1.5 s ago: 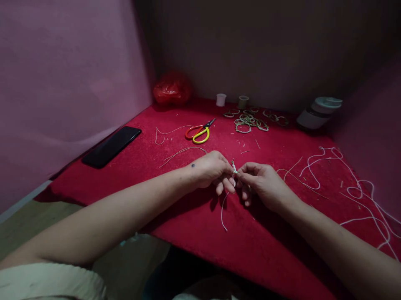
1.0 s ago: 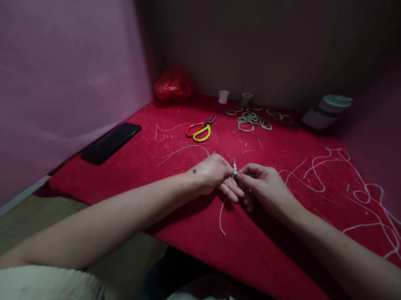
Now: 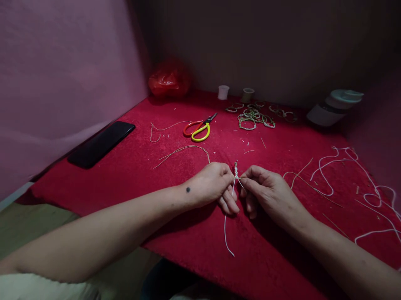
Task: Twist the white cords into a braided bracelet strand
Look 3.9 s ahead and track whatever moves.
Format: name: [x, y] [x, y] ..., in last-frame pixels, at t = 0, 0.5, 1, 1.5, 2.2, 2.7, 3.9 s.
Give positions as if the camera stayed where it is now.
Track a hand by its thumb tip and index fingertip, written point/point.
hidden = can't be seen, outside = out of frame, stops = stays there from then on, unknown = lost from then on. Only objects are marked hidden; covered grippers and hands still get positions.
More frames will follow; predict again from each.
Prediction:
left hand: [236, 182]/[238, 189] [234, 181]/[236, 186] [240, 181]/[239, 189] [238, 182]/[239, 188] [235, 178]/[237, 183] [217, 170]/[215, 180] [236, 182]/[232, 186]
right hand: [240, 179]/[243, 187] [240, 178]/[244, 186] [238, 178]/[241, 184] [236, 177]/[240, 187] [236, 176]/[242, 188] [237, 177]/[242, 189] [311, 179]/[307, 186]

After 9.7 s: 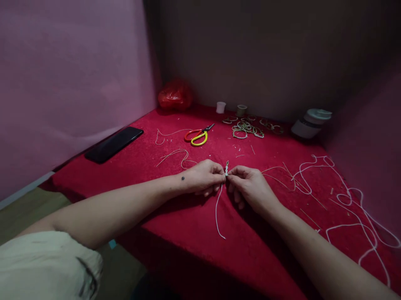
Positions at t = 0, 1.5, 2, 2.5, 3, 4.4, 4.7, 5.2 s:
left hand: [229, 179]/[222, 185] [228, 178]/[225, 184] [228, 178]/[225, 187] [227, 179]/[223, 188] [221, 181]/[216, 187] [217, 192]/[217, 193] [221, 194]/[222, 195] [278, 149]/[285, 141]
right hand: [227, 177]/[228, 181] [229, 179]/[231, 184] [232, 180]/[232, 186] [230, 178]/[232, 185] [236, 178]/[236, 182] [228, 183]/[227, 190] [226, 189]/[222, 180] [227, 179]/[226, 191]

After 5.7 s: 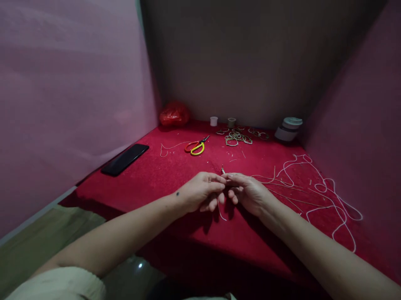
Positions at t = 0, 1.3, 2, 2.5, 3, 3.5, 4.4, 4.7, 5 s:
right hand: [228, 177]/[223, 178] [228, 173]/[221, 176] [230, 175]/[227, 178] [237, 174]/[232, 173] [236, 186]/[235, 189] [232, 188]/[228, 185] [238, 180]/[232, 174] [245, 175]/[242, 179] [235, 162]/[232, 163]

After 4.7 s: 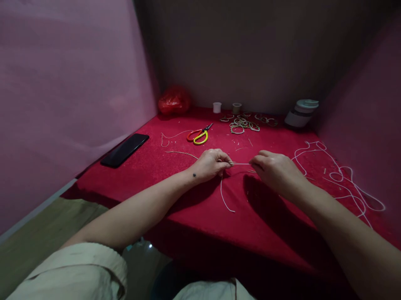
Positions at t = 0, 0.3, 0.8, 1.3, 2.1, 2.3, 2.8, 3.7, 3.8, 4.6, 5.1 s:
braided white cord bracelet strand: [231, 164] [230, 160] [228, 159] [228, 160] [229, 164] [229, 164] [223, 167] [228, 165] stops
left hand: [231, 166]/[232, 168] [231, 163]/[232, 164] [227, 163]/[229, 164] [227, 162]/[231, 162] [229, 165]/[230, 168] [229, 165]/[230, 168] [226, 166]/[227, 169] [228, 167]/[228, 166] [228, 167]/[227, 167] [227, 173]/[224, 174] [229, 166]/[228, 166]
right hand: [254, 164]/[250, 169] [244, 150]/[239, 152] [237, 149]/[235, 146] [235, 154]/[236, 146] [233, 163]/[231, 164] [241, 161]/[234, 156] [226, 169]/[223, 169] [243, 152]/[245, 152] [242, 152]/[244, 152] [254, 150]/[250, 147] [228, 167]/[226, 155]

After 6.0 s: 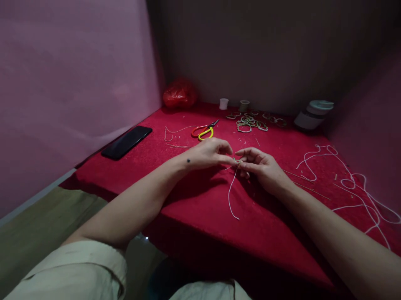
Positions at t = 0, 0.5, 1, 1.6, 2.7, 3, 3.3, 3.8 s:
left hand: [231, 161]/[230, 156] [219, 157]/[225, 156] [237, 208]/[235, 210] [245, 155]/[245, 153] [229, 157]/[232, 159] [229, 160]/[231, 164] [229, 159]/[231, 163] [233, 162]/[234, 167]

